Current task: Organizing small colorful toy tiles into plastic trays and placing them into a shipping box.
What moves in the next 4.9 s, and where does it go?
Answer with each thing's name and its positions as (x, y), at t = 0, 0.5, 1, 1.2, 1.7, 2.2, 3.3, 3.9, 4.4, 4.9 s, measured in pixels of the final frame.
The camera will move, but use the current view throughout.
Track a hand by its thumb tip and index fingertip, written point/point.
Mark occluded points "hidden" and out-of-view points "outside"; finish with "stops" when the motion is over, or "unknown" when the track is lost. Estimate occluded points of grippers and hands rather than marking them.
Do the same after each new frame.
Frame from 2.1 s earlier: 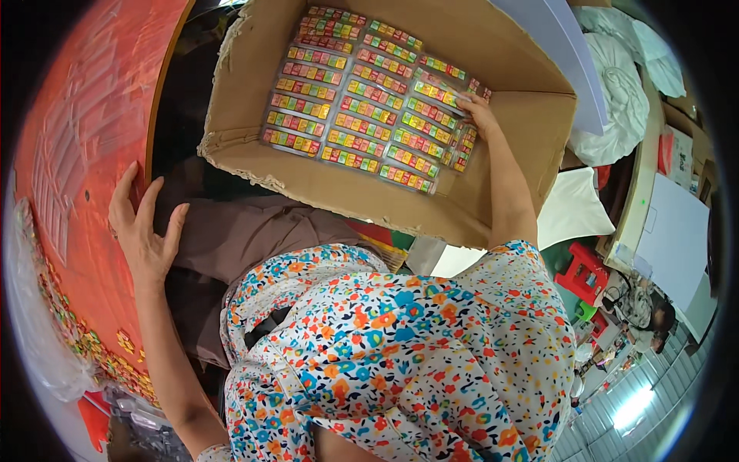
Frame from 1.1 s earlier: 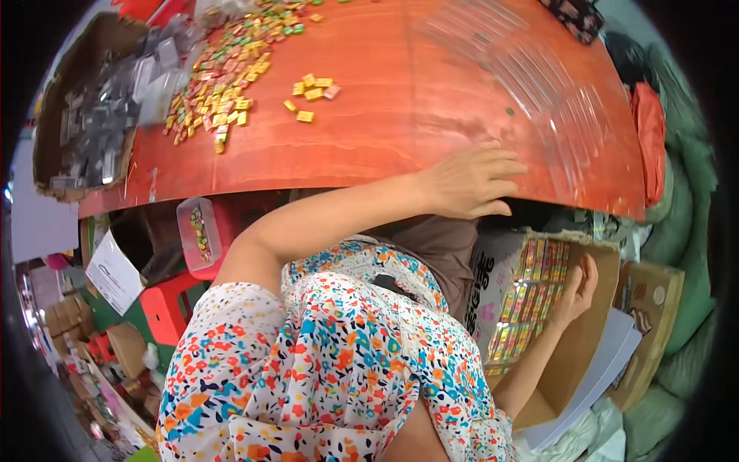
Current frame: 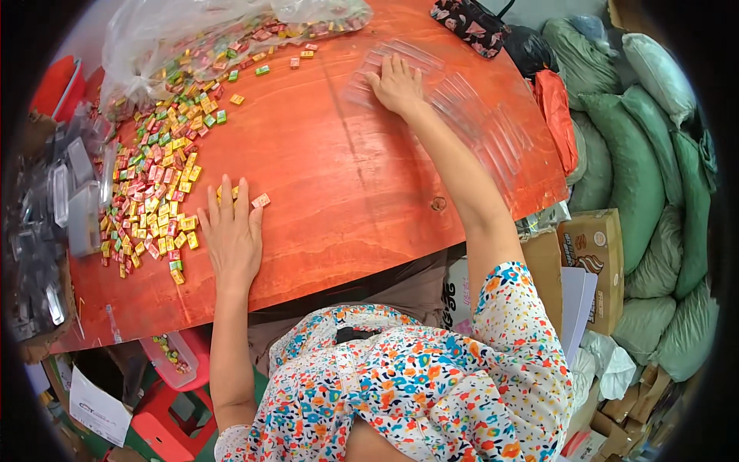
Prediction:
clear plastic slotted tray: (393, 75) (334, 129) (323, 190) (330, 184) stops
right hand: (363, 74)/(385, 55) (324, 121)/(339, 89) (316, 150)/(326, 110) (333, 98)/(337, 84) (211, 148)/(202, 123) (227, 248)/(196, 231) (212, 216)/(205, 206) (205, 236)/(195, 221) (228, 248)/(208, 235) (244, 232)/(224, 225)

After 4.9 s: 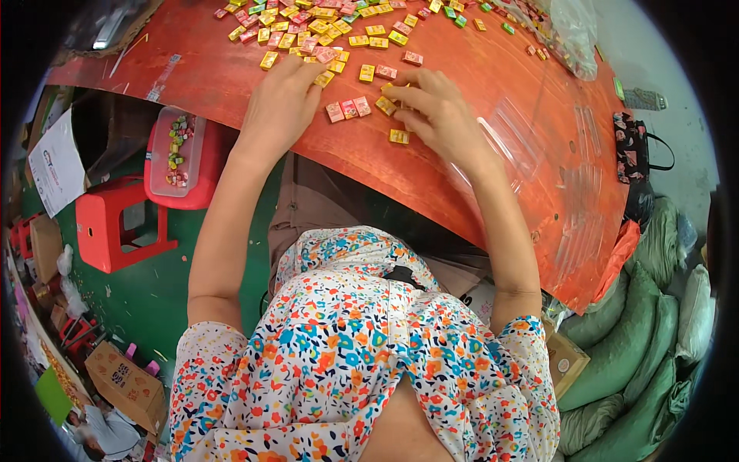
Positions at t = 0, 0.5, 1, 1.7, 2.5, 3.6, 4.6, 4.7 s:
pink toy tile: (335, 112) (335, 112) (337, 113) (341, 113) hidden (395, 110) hidden hidden
red-pink toy tile: (349, 109) (349, 109) (350, 110) (354, 110) hidden (406, 112) (509, 121) (511, 121)
pink toy tile: (363, 106) (363, 106) (364, 106) (367, 107) hidden (419, 115) hidden hidden
yellow toy tile: (324, 79) (324, 83) (324, 118) (327, 118) hidden (377, 109) hidden hidden
yellow toy tile: (386, 105) (379, 103) (377, 103) (380, 101) (380, 101) (431, 118) hidden hidden
green toy tile: (297, 77) (297, 77) (297, 77) (291, 97) hidden (362, 108) hidden hidden
left hand: (320, 87)/(321, 68) (323, 89)/(319, 75) (327, 127)/(319, 106) (304, 105)/(291, 94) (381, 120)/(370, 90) (378, 116)/(378, 94) (478, 134)/(490, 98) (479, 135)/(491, 98)
right hand: (399, 112)/(390, 91) (386, 112)/(378, 92) (377, 132)/(381, 103) (350, 18)/(352, 10) (401, 95)/(395, 76) (416, 123)/(421, 104) (498, 150)/(512, 123) (499, 151)/(512, 123)

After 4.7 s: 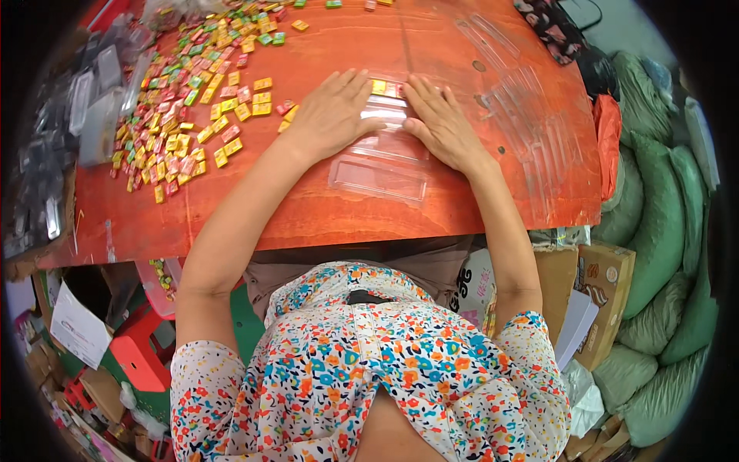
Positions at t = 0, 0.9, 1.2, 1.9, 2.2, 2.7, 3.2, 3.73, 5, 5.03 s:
red-pink toy tile: (391, 89) (407, 90) stops
yellow toy tile: hidden hidden hidden hidden (237, 155) (254, 180) stops
yellow toy tile: hidden hidden hidden hidden (263, 91) (280, 166) stops
pink toy tile: hidden hidden hidden hidden hidden hidden (309, 121) (306, 171) (291, 166) (291, 166)
left hand: (376, 121)/(367, 78) (223, 142)/(219, 136) (231, 128)/(232, 118) (272, 106)/(268, 93) (252, 148)/(245, 144) (288, 181)/(270, 155) (236, 120)/(226, 120) (249, 176)/(240, 173) (207, 85)/(204, 79) (207, 83)/(204, 79)
right hand: (405, 123)/(406, 85) (295, 106)/(300, 90) (288, 162)/(278, 140) (285, 87)/(283, 78) (279, 90)/(272, 79) (299, 163)/(299, 139) (329, 109)/(327, 96) (324, 151)/(331, 145) (215, 68)/(205, 58) (217, 69)/(206, 60)

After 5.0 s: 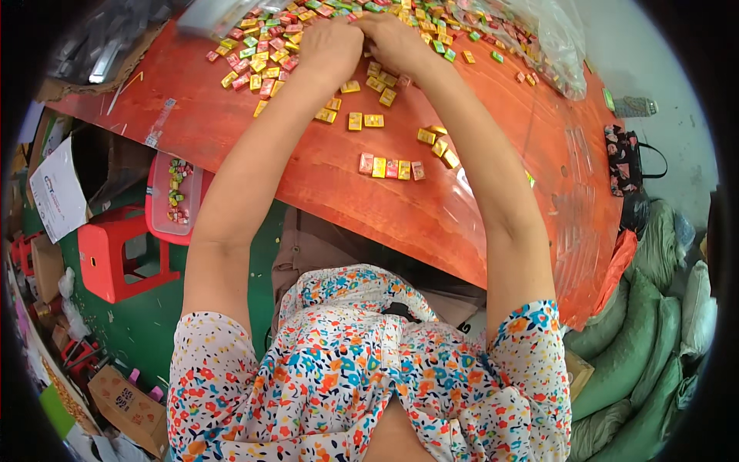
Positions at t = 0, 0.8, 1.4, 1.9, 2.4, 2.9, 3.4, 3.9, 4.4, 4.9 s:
red-pink toy tile: (391, 169) (391, 169) (392, 166) (427, 171) (505, 173) hidden hidden hidden hidden hidden
yellow toy tile: (379, 167) (379, 167) (380, 164) (418, 169) (501, 168) hidden hidden hidden hidden hidden
yellow toy tile: (404, 170) (404, 170) (405, 165) (435, 172) (509, 178) hidden hidden hidden hidden hidden
pink toy tile: (366, 164) (366, 164) (367, 161) (401, 167) hidden hidden hidden hidden hidden hidden
green toy tile: hidden hidden (352, 154) (381, 165) hidden hidden hidden hidden hidden hidden
left hand: (342, 42)/(340, 36) (341, 37)/(339, 34) (352, 161)/(344, 137) (392, 167)/(390, 146) (478, 170)/(482, 149) (465, 201)/(484, 143) unknown
right hand: (359, 36)/(354, 21) (421, 170)/(417, 146) (411, 173)/(411, 144) (423, 172)/(427, 155) (500, 183)/(508, 168) (482, 187)/(501, 158) (468, 199)/(491, 162) unknown

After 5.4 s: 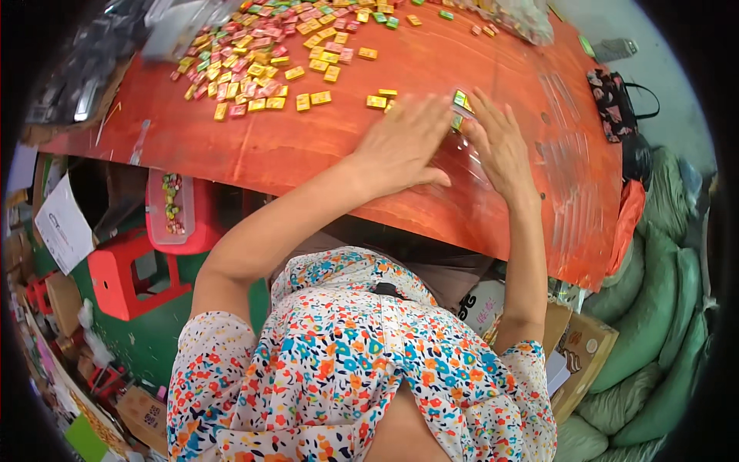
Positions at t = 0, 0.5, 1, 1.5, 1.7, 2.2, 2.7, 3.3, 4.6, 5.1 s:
yellow toy tile: hidden hidden hidden hidden hidden hidden hidden hidden (344, 106) (315, 127)
pink toy tile: hidden hidden hidden hidden hidden hidden hidden hidden (343, 108) (317, 125)
left hand: (442, 177)/(440, 107) (351, 149)/(336, 105) (358, 159)/(331, 108) (355, 156)/(318, 103) (355, 155)/(320, 104) (301, 80)/(272, 43) (291, 83)/(276, 50) (354, 135)/(342, 95) (337, 120)/(327, 105) (328, 135)/(315, 114)
right hand: (459, 124)/(462, 100) (363, 58)/(367, 49) (361, 16)/(365, 6) (331, 87)/(318, 66) (352, 46)/(353, 40) (304, 76)/(288, 53) (385, 68)/(382, 39) (375, 113)/(374, 95) (376, 115)/(368, 95) (354, 115)/(346, 92)

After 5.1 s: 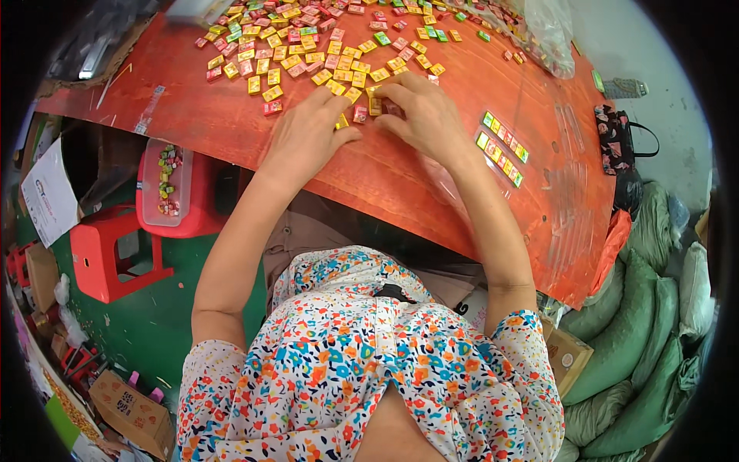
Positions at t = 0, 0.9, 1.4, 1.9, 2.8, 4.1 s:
yellow toy tile: (342, 121) hidden hidden (355, 135) stops
yellow toy tile: (375, 105) (381, 120) (381, 130) stops
left hand: (353, 132)/(343, 108) (377, 134)/(370, 112) (376, 140)/(367, 126) (348, 84)/(344, 76) (291, 105)/(284, 92) (306, 79)/(305, 75)
right hand: (381, 117)/(377, 92) (393, 129)/(387, 106) (397, 139)/(394, 114) (432, 86)/(431, 75) (352, 119)/(349, 99) (421, 110)/(416, 96)

